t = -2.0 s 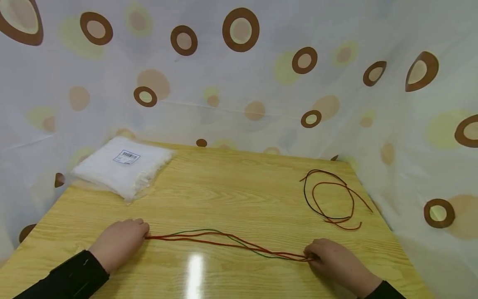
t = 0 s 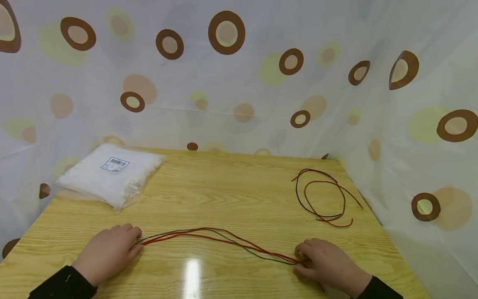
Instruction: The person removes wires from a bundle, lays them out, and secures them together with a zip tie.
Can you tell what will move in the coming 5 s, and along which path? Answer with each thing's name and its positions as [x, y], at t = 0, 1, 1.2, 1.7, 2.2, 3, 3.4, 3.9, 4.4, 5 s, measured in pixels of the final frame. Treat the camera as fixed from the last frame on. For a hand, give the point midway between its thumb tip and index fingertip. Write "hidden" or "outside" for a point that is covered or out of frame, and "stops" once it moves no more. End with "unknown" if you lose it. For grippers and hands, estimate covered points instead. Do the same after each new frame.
black wire: [297, 184] [297, 184] [295, 181] [294, 182] [297, 181] [297, 175] [266, 193] [216, 223] [211, 229] [212, 229]
right hand: [297, 260] [300, 193] [298, 192] [301, 193] [307, 194] [317, 188] [286, 199] [240, 224] [248, 239] [261, 266]

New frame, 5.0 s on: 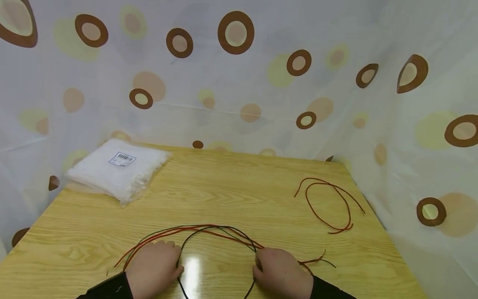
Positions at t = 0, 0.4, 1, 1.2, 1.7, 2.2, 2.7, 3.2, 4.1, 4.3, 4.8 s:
bundle of red and green wires: [223, 230] [221, 230] [220, 230] [220, 229] [219, 236] [220, 240] [219, 232] [221, 230] stops
black wire: [217, 227] [211, 233] [214, 240] [215, 241] [216, 245] [218, 246] [217, 241] stops
left hand: [185, 263] [170, 255] [167, 236] [166, 236] [165, 233] [164, 234] [166, 238] [172, 232] stops
right hand: [264, 265] [272, 258] [278, 254] [279, 252] [282, 250] [286, 249] [284, 252] [281, 251] [348, 204] stops

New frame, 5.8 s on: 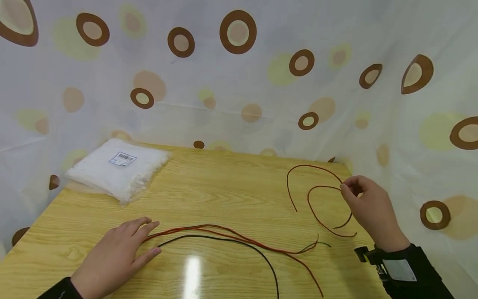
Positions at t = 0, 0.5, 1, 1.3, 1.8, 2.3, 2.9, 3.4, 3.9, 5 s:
bundle of red and green wires: [223, 230] [223, 230] [223, 230] [223, 230] [223, 229] [222, 231] [221, 235] [222, 242] [222, 242] [223, 234]
red wire: [335, 175] [259, 201] [222, 227] [221, 228] [224, 229] [222, 231] [222, 236] [223, 244] [222, 243] hidden
left hand: [169, 235] [169, 235] [186, 238] [196, 242] [199, 241] [184, 242] [175, 240] [175, 240] [174, 241] [180, 233]
right hand: [343, 185] [279, 212] [251, 236] [254, 239] [262, 253] [273, 256] [280, 255] [283, 247] [283, 247] [286, 233]

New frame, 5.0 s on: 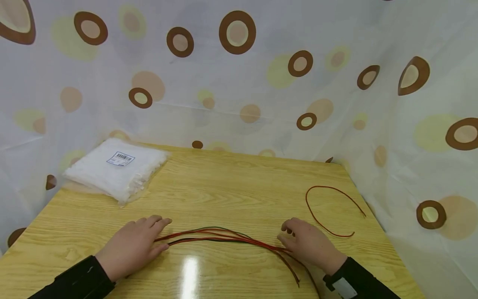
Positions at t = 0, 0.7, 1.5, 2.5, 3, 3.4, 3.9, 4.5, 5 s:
red wire: [308, 191] [308, 191] [296, 182] [238, 200] [230, 226] [232, 228] [233, 228] [233, 233] [228, 236]
left hand: [179, 233] [178, 233] [178, 237] [176, 233] [194, 236] [209, 244] [208, 245] [195, 240] [184, 240]
right hand: [284, 233] [314, 210] [312, 203] [263, 215] [259, 239] [260, 235] [269, 255] [279, 255] [281, 252]

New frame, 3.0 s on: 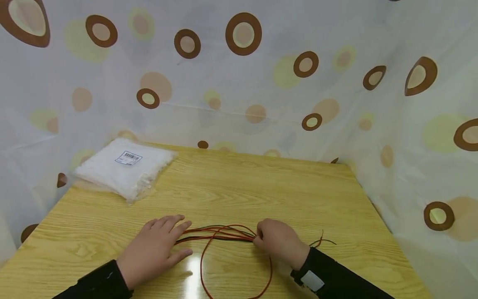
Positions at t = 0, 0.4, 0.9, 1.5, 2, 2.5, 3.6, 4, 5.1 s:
bundle of red and green wires: [226, 233] [226, 233] [229, 233] [231, 234] [231, 235] [232, 241] [231, 236] stops
black wire: [225, 239] [225, 239] [228, 240] [230, 240] [231, 240] [232, 247] [231, 241] stops
red wire: [235, 225] [237, 227] [238, 228] [238, 232] [234, 235] [234, 241] [233, 235] [233, 234] hidden
left hand: [200, 235] [215, 243] [213, 243] [201, 238] [190, 239] [188, 237] [191, 240] [195, 234] [156, 186]
right hand: [264, 238] [266, 235] [274, 255] [285, 254] [286, 252] [288, 247] [287, 247] [286, 247] [286, 261]

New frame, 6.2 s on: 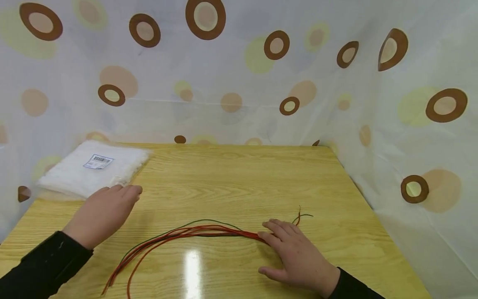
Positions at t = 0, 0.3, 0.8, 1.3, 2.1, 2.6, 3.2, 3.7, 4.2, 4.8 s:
white zip tie: [137, 196] [136, 223] [188, 239] [196, 250] [211, 268] [214, 254] [215, 244] [217, 245] stops
left hand: [147, 199] [154, 220] [190, 256] [207, 268] [211, 227] [207, 226] [214, 211] [213, 204] [218, 211] [217, 214]
right hand: [262, 247] [259, 247] [226, 249] [203, 265] [219, 288] [223, 269] [224, 260] [225, 269] [224, 274] [225, 276]

